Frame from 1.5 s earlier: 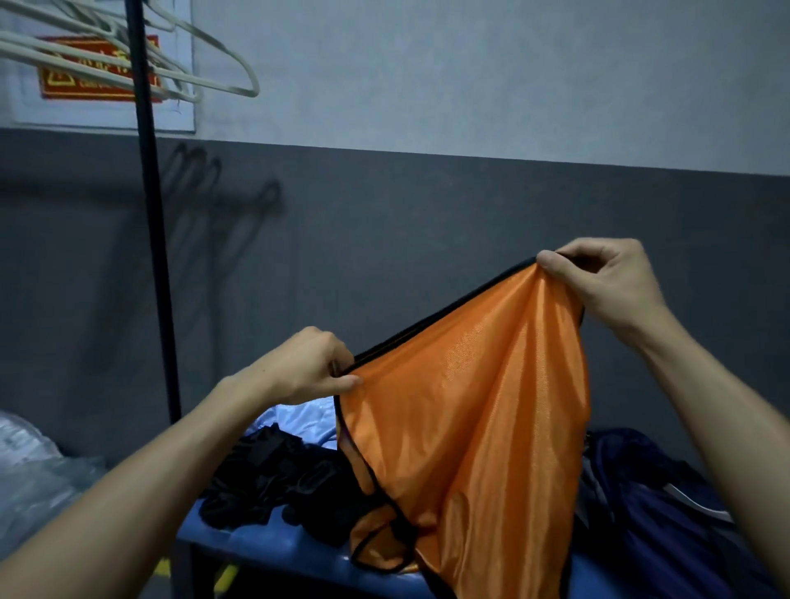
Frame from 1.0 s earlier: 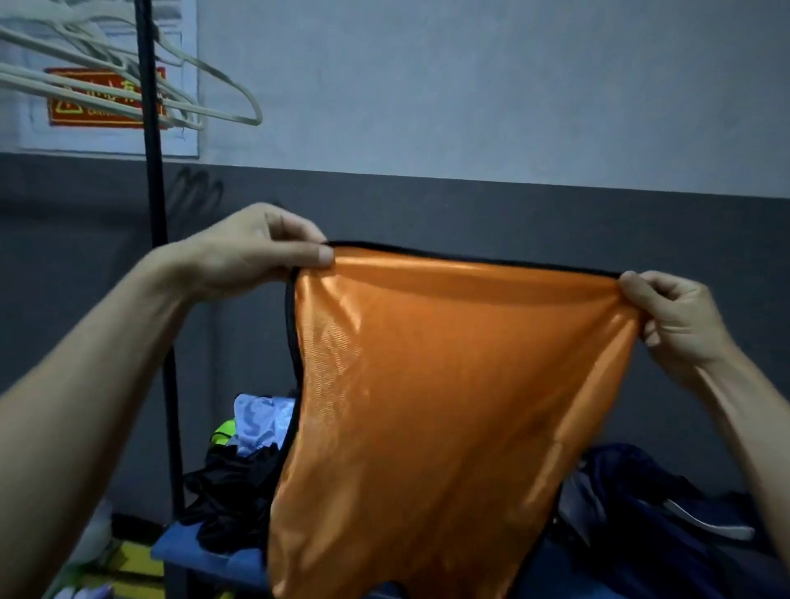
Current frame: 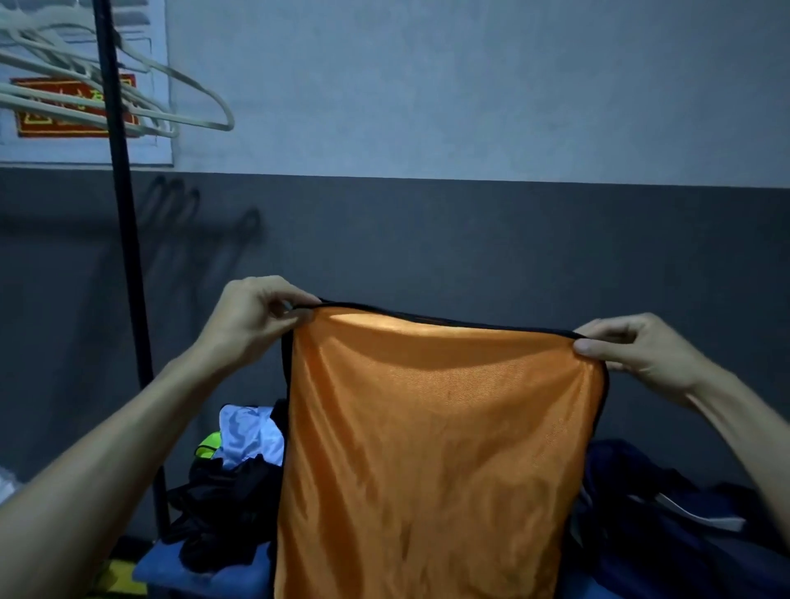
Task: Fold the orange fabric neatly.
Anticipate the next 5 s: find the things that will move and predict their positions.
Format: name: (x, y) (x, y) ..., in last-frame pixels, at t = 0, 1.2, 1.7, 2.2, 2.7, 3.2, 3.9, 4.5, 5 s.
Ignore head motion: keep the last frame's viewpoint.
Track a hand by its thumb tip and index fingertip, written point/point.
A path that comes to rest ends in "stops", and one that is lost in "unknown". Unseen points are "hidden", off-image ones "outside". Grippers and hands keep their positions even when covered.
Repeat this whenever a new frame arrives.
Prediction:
orange satin sports bib with black trim: (432, 457) (439, 471) (445, 491) (452, 515) (436, 518) (452, 517) (516, 480) (441, 479) (421, 482)
right hand: (578, 349)/(571, 349) (582, 364)/(576, 346) unknown

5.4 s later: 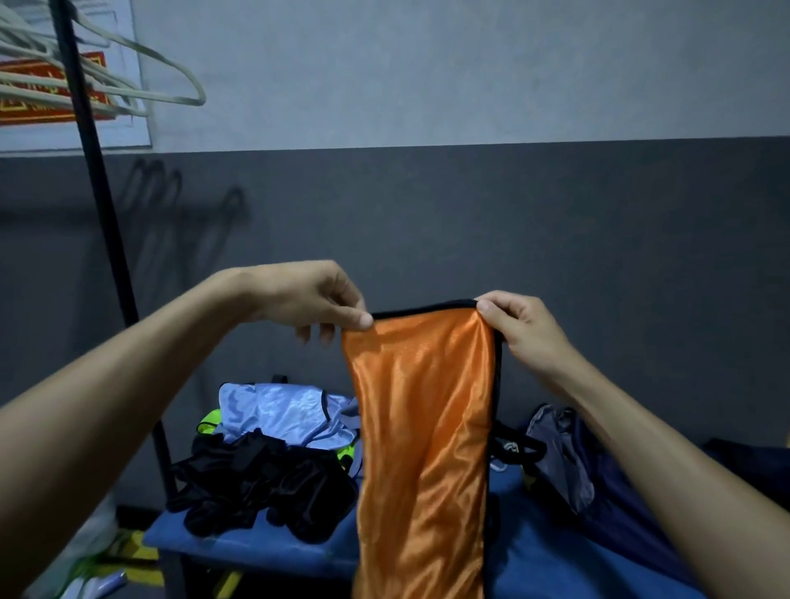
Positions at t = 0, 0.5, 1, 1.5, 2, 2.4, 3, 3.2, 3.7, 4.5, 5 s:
orange satin sports bib with black trim: (423, 447) (480, 449) (444, 460) (463, 466) (460, 469) (483, 478) (511, 368) (436, 470) (378, 513) (377, 492) (392, 488)
left hand: (377, 322)/(355, 337) (395, 354)/(387, 357) (401, 325)/(385, 315) (398, 317)/(379, 326) (412, 308)/(406, 305) (547, 324)/(524, 336) (392, 312)/(394, 328) (324, 417)/(318, 429) (311, 433)/(308, 426) (450, 510)/(455, 479) (463, 508)/(463, 479)
right hand: (479, 301)/(465, 317) (492, 291)/(482, 314) (491, 320)/(480, 338) (504, 318)/(502, 343) (516, 323)/(513, 346) (592, 354)/(592, 367) (439, 282)/(436, 273) (373, 387)/(366, 379) (324, 427)/(314, 420) (575, 466)/(594, 485) (567, 498)/(584, 516)

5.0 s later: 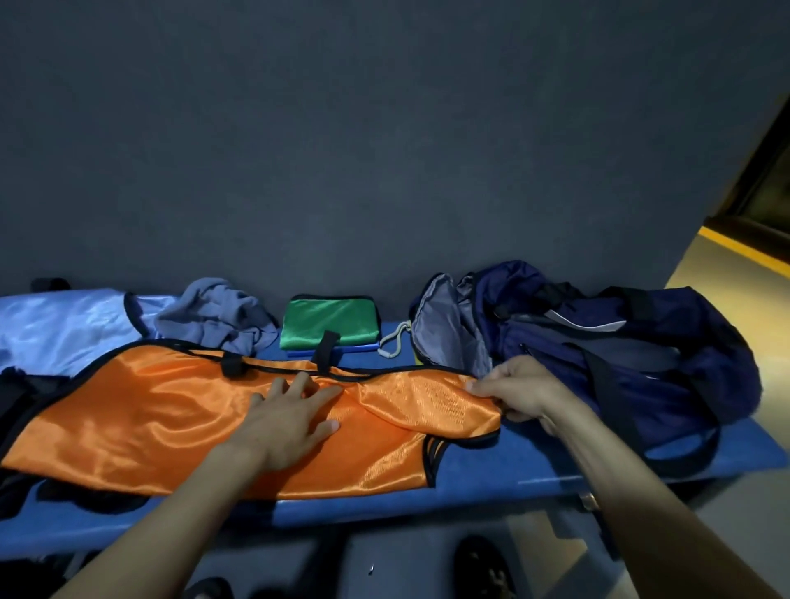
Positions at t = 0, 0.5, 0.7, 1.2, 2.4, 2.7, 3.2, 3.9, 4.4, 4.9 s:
orange satin sports bib with black trim: (235, 420) (244, 421) (248, 417) (226, 421) (236, 418) (236, 418) (237, 417) (225, 417) (230, 416) (259, 411)
left hand: (339, 419)/(341, 381) (436, 360)/(435, 316) (442, 372)/(443, 361) (429, 412)/(433, 410) (432, 349)/(418, 351) (421, 345)/(420, 355) (421, 352)/(417, 369) (423, 346)/(419, 357) (432, 366)/(445, 331) (476, 340)/(473, 320)
right hand: (463, 386)/(481, 402) (449, 344)/(457, 345) (465, 331)/(466, 349) (451, 419)/(465, 393) (434, 380)/(429, 351) (455, 373)/(444, 360) (429, 357)/(422, 348) (419, 332)/(428, 340) (458, 343)/(473, 367) (464, 317)/(445, 339)

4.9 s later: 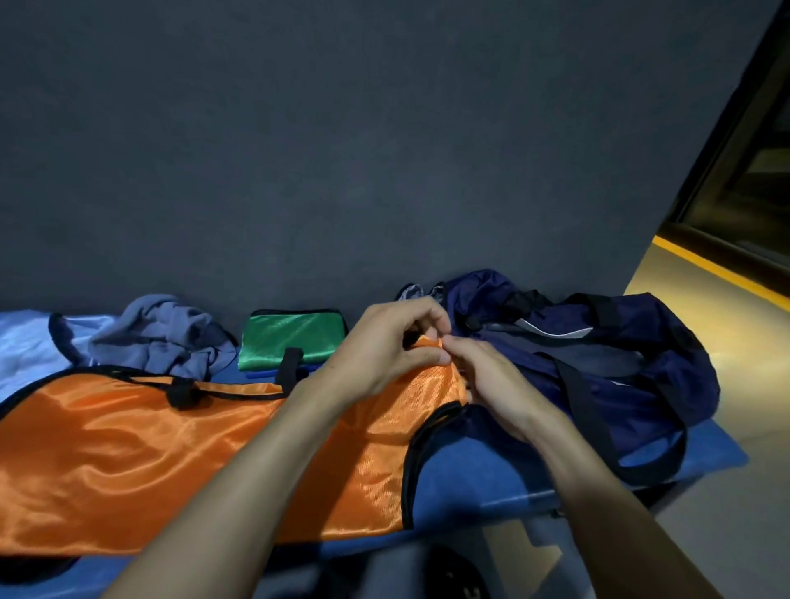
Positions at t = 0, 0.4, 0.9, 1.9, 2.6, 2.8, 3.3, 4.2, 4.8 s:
orange satin sports bib with black trim: (210, 451) (210, 452) (218, 453) (267, 482) (262, 478) (265, 476) (230, 469) (238, 473) (247, 490)
left hand: (451, 357)/(447, 336) (434, 356)/(432, 318) (426, 347)/(425, 330) (284, 423)/(290, 410) (298, 378)/(293, 396) (294, 385)/(297, 379) (355, 444)/(371, 420) (377, 464)/(387, 413) (239, 428)/(238, 417)
right hand: (438, 332)/(419, 357) (442, 375)/(427, 369) (438, 339)/(451, 378) (494, 355)/(490, 379) (492, 357)/(496, 384) (491, 356)/(495, 384) (490, 358)/(495, 385) (510, 353)/(508, 383) (475, 329)/(479, 355)

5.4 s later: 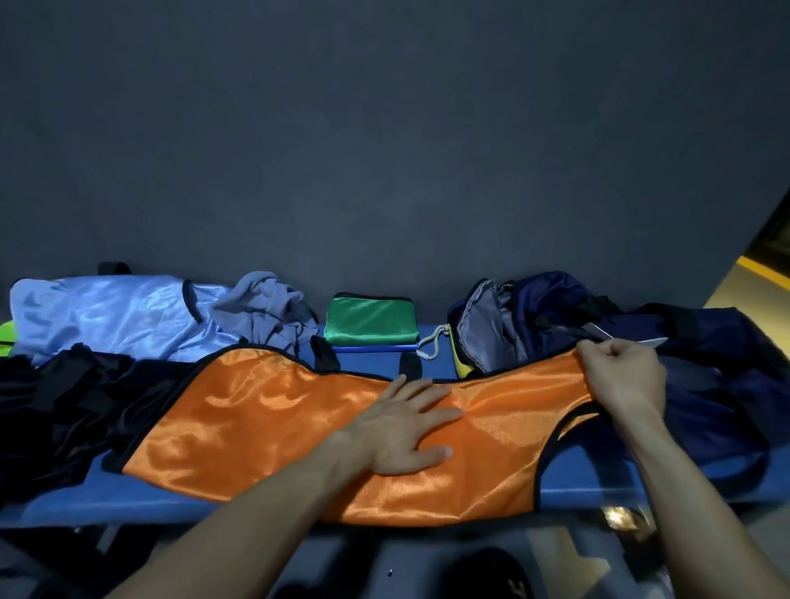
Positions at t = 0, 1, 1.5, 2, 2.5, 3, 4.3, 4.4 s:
orange satin sports bib with black trim: (339, 426) (314, 460) (321, 449) (313, 439) (315, 442) (305, 446) (305, 435) (306, 437)
left hand: (449, 450)/(461, 407) (276, 322)/(307, 345) (269, 366)/(267, 381) (228, 346)/(227, 369) (233, 332)/(226, 352) (289, 350)/(284, 334) (390, 452)/(384, 398) (390, 452)/(385, 399)
right hand: (586, 346)/(585, 368) (308, 315)/(313, 323) (332, 355)/(328, 357) (373, 365)/(377, 384) (367, 368)/(369, 382) (387, 378)/(417, 401) (430, 497)/(431, 493) (410, 511)/(429, 504)

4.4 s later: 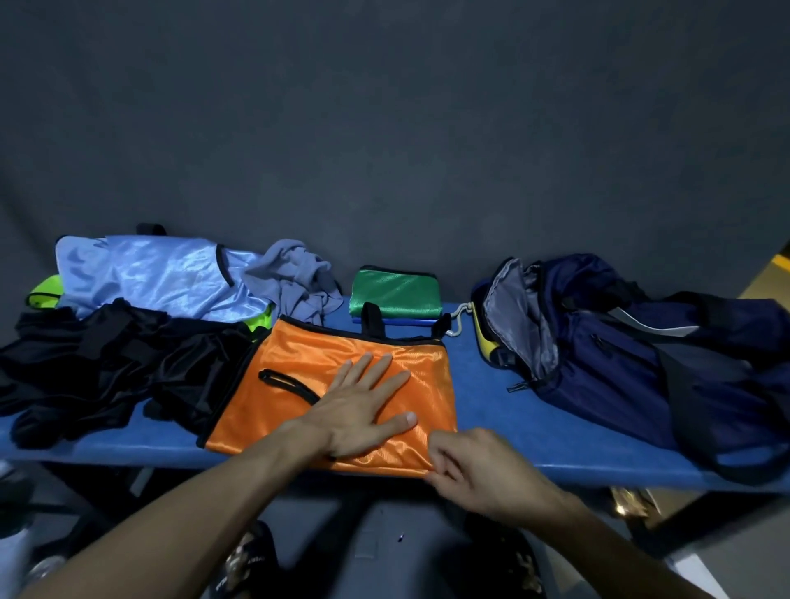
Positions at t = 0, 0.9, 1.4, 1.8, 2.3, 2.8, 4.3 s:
orange satin sports bib with black trim: (333, 398) (379, 403) (384, 402) (368, 402) (317, 408) (314, 399) (367, 368)
left hand: (414, 417)/(409, 369) (409, 409)/(401, 354) (391, 402)/(386, 352) (388, 402)/(392, 354) (298, 350)/(303, 358) (287, 342)/(288, 328) (331, 328)/(333, 337)
right hand: (432, 472)/(451, 467) (459, 353)/(466, 364) (445, 375)/(451, 354) (413, 355)/(416, 325) (280, 382)/(296, 329) (341, 485)/(307, 422) (406, 387)/(410, 375)

